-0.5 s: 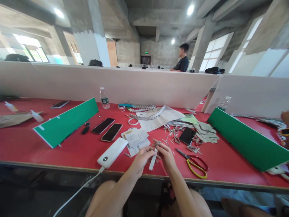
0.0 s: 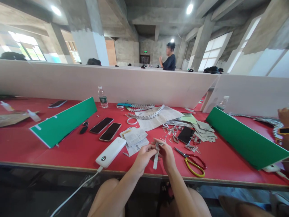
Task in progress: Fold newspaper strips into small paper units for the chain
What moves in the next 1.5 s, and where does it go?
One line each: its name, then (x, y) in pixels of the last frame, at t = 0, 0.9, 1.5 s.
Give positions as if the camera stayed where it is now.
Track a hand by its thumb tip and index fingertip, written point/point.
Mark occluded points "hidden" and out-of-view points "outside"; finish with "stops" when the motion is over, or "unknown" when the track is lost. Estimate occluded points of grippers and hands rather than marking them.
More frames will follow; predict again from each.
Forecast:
folded newspaper strip: (156, 157) (154, 155) (163, 156)
left hand: (159, 150)/(159, 150) (157, 148)/(158, 149) (111, 125)/(107, 121)
right hand: (160, 144)/(155, 140) (157, 143)/(156, 142) (163, 143)/(163, 142)

